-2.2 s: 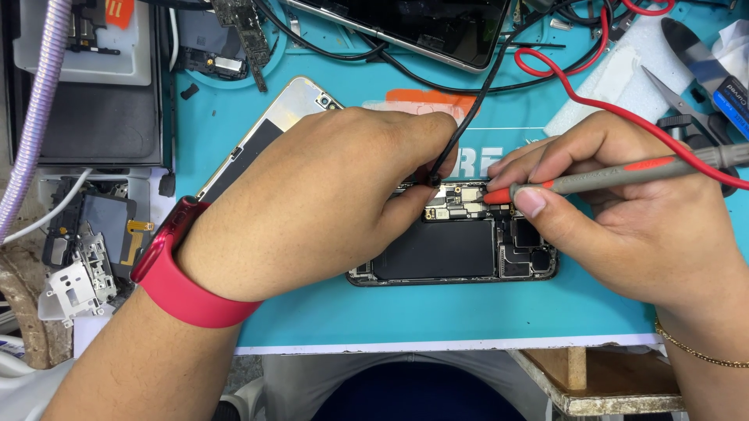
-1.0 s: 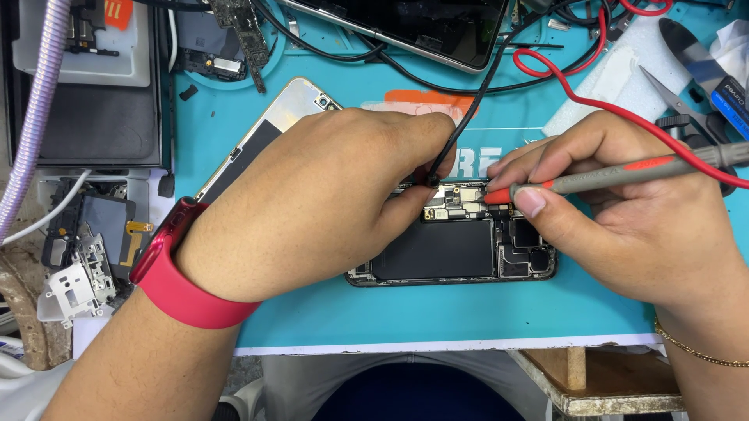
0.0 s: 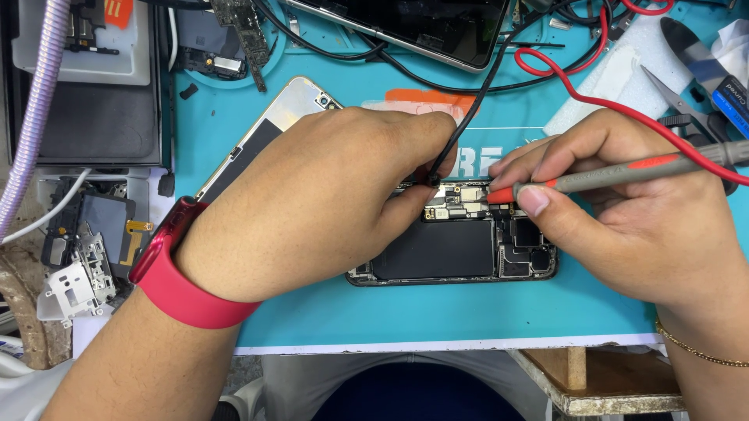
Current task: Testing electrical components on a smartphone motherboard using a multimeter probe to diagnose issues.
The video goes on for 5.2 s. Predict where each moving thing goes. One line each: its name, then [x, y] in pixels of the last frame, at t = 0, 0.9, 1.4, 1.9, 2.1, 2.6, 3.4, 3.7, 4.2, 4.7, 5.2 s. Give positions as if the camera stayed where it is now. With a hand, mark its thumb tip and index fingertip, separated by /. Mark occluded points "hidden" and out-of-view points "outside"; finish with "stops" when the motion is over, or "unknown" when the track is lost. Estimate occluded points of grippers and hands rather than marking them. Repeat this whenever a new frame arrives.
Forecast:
grey and red multimeter probe: [620, 173] [621, 174] [628, 169] [629, 139] [624, 142] [619, 145] stops
right hand: [525, 188]/[547, 181] [526, 187]/[548, 180] [532, 182]/[551, 172] [538, 163]/[542, 154] [536, 167]/[535, 156] [527, 173]/[535, 158] stops

